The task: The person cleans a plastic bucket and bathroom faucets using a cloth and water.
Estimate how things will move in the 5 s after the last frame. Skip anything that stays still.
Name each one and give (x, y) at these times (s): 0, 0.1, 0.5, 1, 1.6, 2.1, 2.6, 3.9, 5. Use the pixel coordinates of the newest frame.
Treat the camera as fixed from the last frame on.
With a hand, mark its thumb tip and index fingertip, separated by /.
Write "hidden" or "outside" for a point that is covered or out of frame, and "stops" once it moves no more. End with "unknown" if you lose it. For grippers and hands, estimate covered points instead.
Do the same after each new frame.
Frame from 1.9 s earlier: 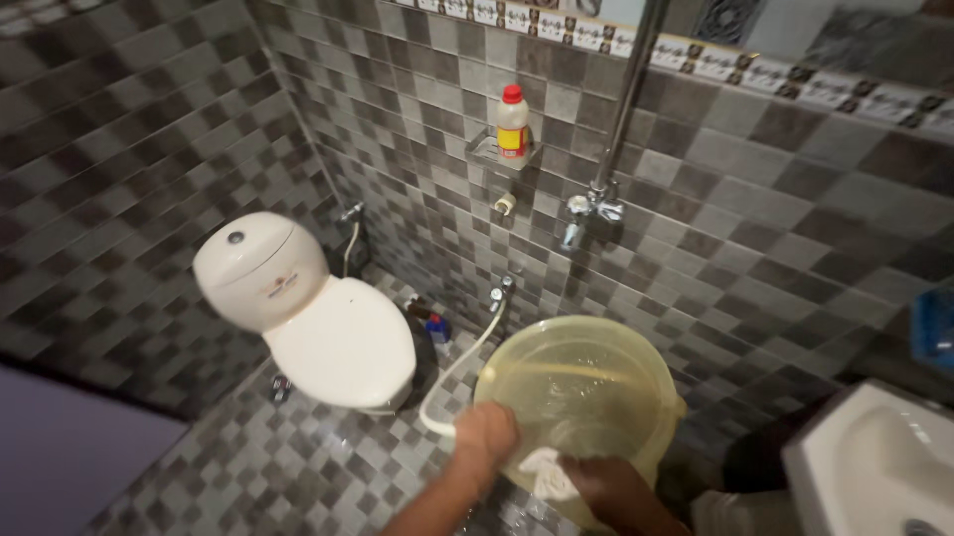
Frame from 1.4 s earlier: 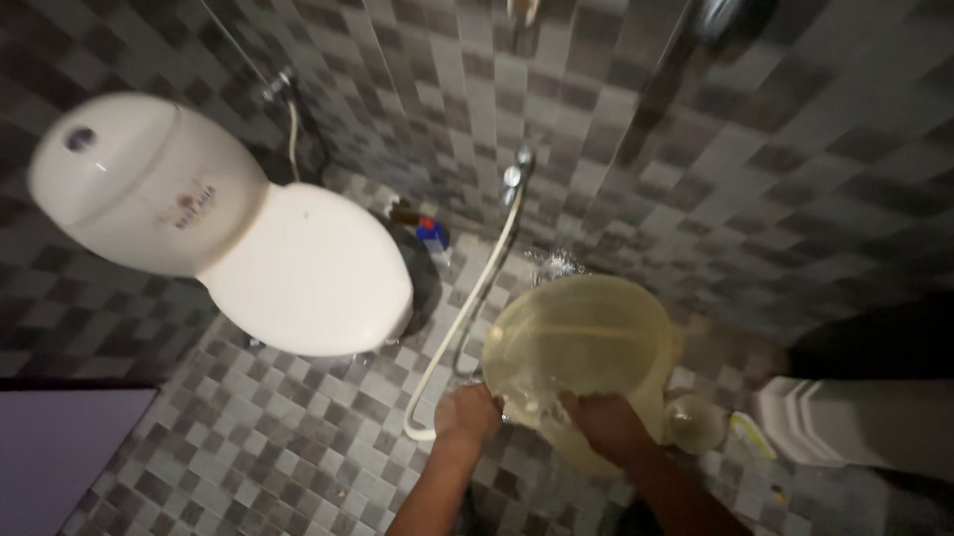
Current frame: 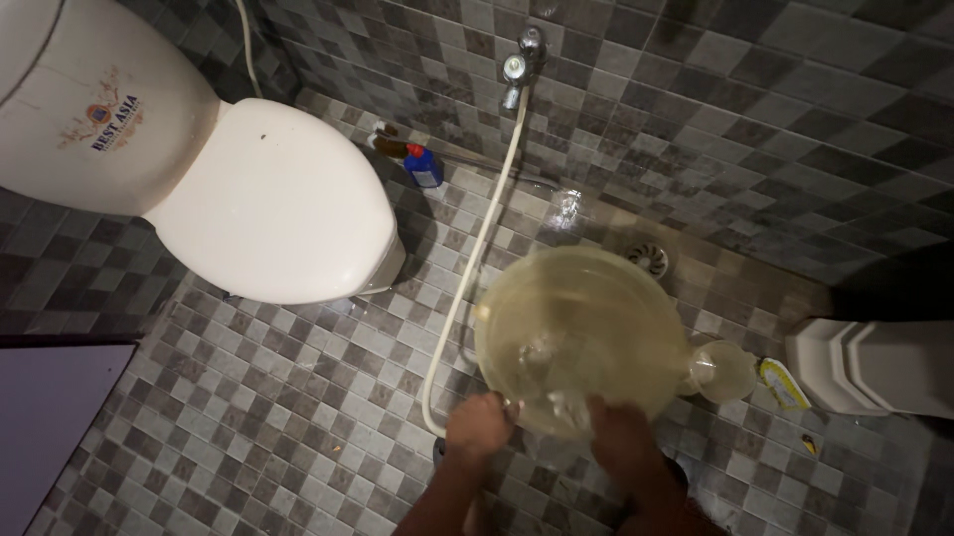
translucent yellow plastic bucket: (581, 339) (576, 342) (580, 339) (595, 328) (624, 279) (608, 306) (631, 324) stops
white cleaning cloth: (568, 409) (562, 378) (582, 347) (605, 310) (631, 269) (561, 344) hidden (864, 236) outside
hand sprayer with white hose: (504, 406) (500, 398) (482, 354) (493, 350) (481, 368) (507, 382) (496, 363) outside outside
left hand: (517, 402)/(496, 411) (515, 394)/(491, 409) (497, 347)/(481, 366) (508, 340)/(497, 359) (496, 363)/(477, 371) (525, 376)/(499, 390) (504, 359)/(499, 361) outside outside
right hand: (603, 434)/(593, 404) (589, 401)/(586, 364) (666, 308)/(706, 312) (686, 363)/(692, 384) (595, 304)/(646, 282) (550, 377)/(575, 344) (617, 336)/(630, 335) outside/(852, 224) outside

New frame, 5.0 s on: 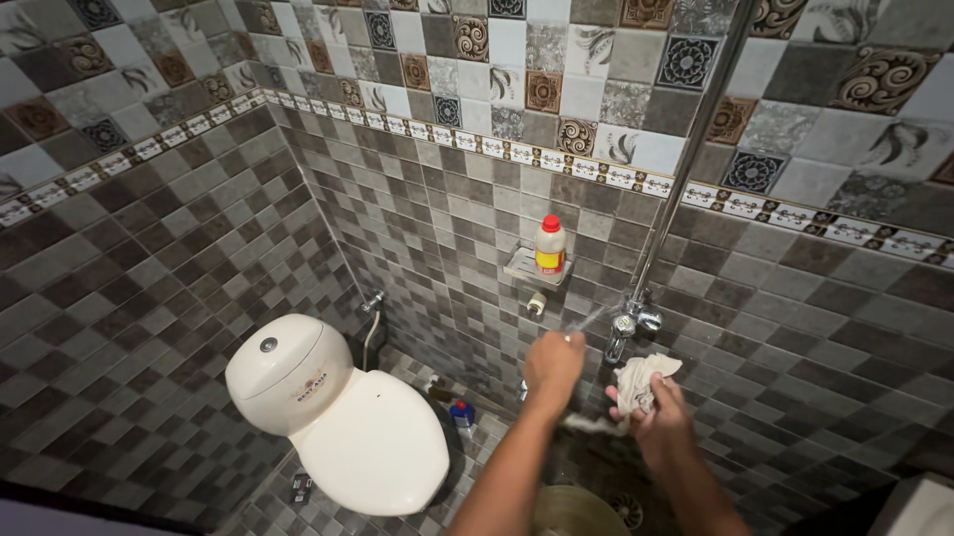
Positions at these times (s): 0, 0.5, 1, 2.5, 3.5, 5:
white cleaning cloth: (642, 381) (633, 369) (617, 342) (509, 481) hidden (617, 197)
hand sprayer with white hose: (566, 341) (609, 416) (627, 393) (695, 326) (697, 335) (677, 261)
left hand: (581, 334)/(567, 348) (603, 356)/(589, 336) (605, 330)/(609, 328) (510, 500)/(485, 502) (505, 533)/outside (628, 196)/(611, 176)
right hand: (658, 376)/(639, 368) (649, 375)/(627, 361) (630, 394)/(623, 370) (695, 332)/(686, 312) (698, 342)/(685, 325) (684, 262)/(661, 253)

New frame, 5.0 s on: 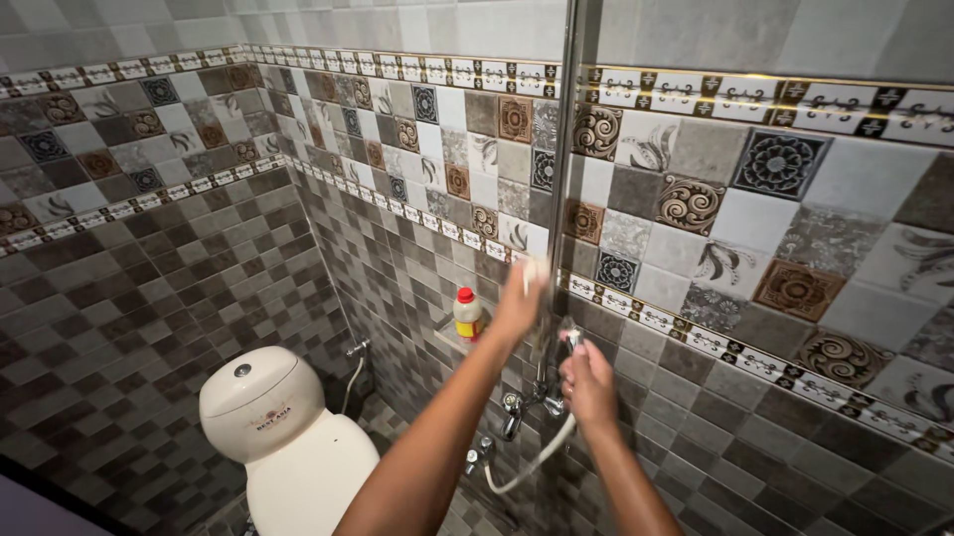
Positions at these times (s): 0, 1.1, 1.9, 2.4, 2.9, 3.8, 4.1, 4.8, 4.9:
white cleaning cloth: (534, 274) (525, 320) (527, 267) (535, 355) (514, 372) hidden hidden (563, 399) (566, 405)
hand sprayer with white hose: (574, 342) (589, 385) (585, 400) (580, 431) (569, 467) (560, 461) (570, 467) (555, 475) (559, 476)
left hand: (541, 275)/(532, 254) (539, 325)/(530, 310) (534, 275)/(516, 245) (543, 366)/(529, 338) (528, 385)/(515, 368) (524, 399)/(532, 386) (533, 409)/(531, 407) (549, 412)/(559, 409) (553, 411)/(559, 408)
right hand: (577, 344)/(562, 332) (599, 396)/(586, 372) (589, 407)/(578, 387) (586, 439)/(576, 419) (576, 474)/(563, 455) (566, 470)/(557, 455) (574, 469)/(565, 454) (556, 483)/(549, 463) (560, 486)/(554, 469)

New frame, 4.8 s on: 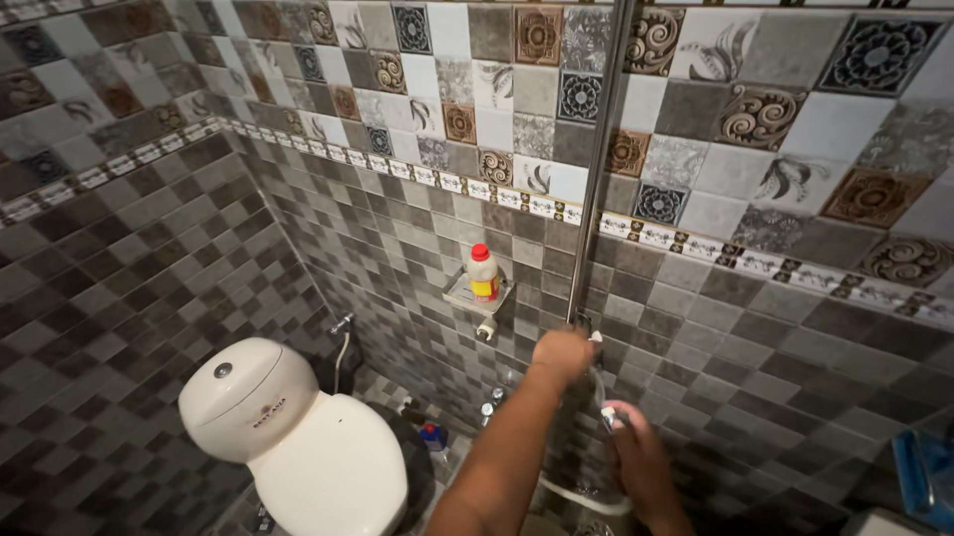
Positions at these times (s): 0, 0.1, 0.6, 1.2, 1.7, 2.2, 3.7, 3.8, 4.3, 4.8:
white cleaning cloth: (595, 341) (598, 346) (596, 345) hidden hidden (523, 378) (577, 368) (582, 385) (610, 449) hidden
hand sprayer with white hose: (611, 417) (616, 417) (623, 420) (625, 416) (625, 418) (609, 429) (606, 369) (605, 366) (556, 394) (566, 392)
left hand: (584, 356)/(591, 352) (587, 355)/(591, 351) (584, 357)/(587, 357) (580, 361)/(574, 332) (560, 349)/(553, 343) (529, 368)/(542, 365) (577, 378)/(595, 383) (595, 390)/(594, 373) (589, 420)/(596, 430) (579, 434)/(584, 440)
right hand: (614, 424)/(602, 407) (620, 426)/(608, 411) (629, 428)/(615, 413) (629, 422)/(615, 407) (628, 423)/(617, 409) (613, 435)/(601, 419) (610, 379)/(605, 351) (609, 377)/(609, 349) (591, 399)/(581, 375) (626, 464)/(621, 472)

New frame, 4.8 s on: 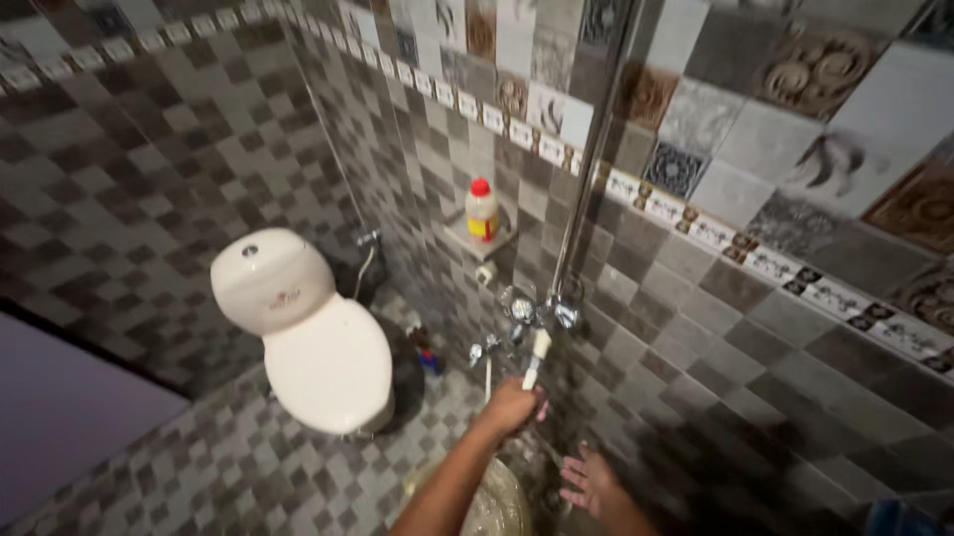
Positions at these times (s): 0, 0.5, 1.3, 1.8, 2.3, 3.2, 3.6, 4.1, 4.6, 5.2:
white cleaning cloth: hidden hidden (520, 441) (528, 464) (531, 428) (577, 296) (564, 297) stops
hand sprayer with white hose: (537, 354) (513, 406) (479, 510) (492, 483) (504, 442) (543, 307) (548, 307) (539, 292) stops
left hand: (537, 397)/(540, 404) (520, 422)/(511, 451) (495, 497)/(490, 501) (496, 483)/(493, 483) unknown
right hand: (586, 441)/(582, 447) (578, 465)/(577, 455) (533, 467)/(532, 442) (526, 458)/(528, 449) (540, 419)/(516, 429) (565, 316)/(575, 292) (564, 308)/(567, 305) (569, 310)/(572, 289) (565, 309)/(572, 291) (563, 310)/(578, 295)

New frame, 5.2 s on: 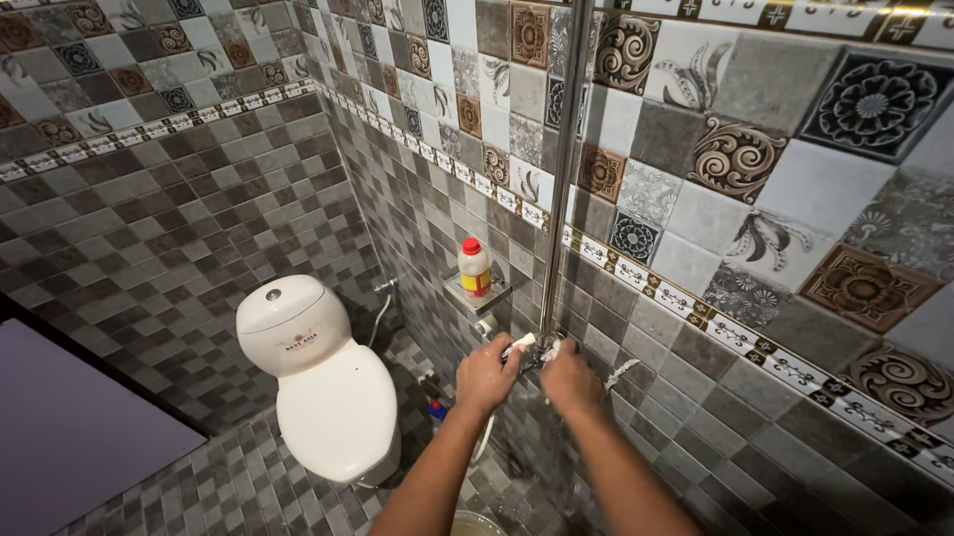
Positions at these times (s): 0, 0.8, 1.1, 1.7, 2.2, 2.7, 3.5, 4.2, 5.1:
white cleaning cloth: (552, 350) (556, 355) (559, 363) (568, 372) (561, 368) (539, 391) (540, 387) (545, 379) (532, 355)
hand sprayer with white hose: (520, 344) (523, 344) (521, 347) (528, 350) (536, 354) (526, 359) (523, 356) (525, 366) (520, 366)
left hand: (522, 347)/(513, 348) (521, 349)/(514, 351) (519, 350)/(511, 352) (528, 354)/(515, 353) (529, 359)/(524, 366) (521, 365)/(521, 367) stops
right hand: (551, 362)/(567, 348) (555, 369)/(566, 360) (559, 360)/(572, 350) (569, 363)/(584, 354) (561, 383)/(571, 365) (550, 402)/(548, 371) (547, 403)/(544, 361) (550, 406)/(549, 357) (537, 400)/(543, 358)

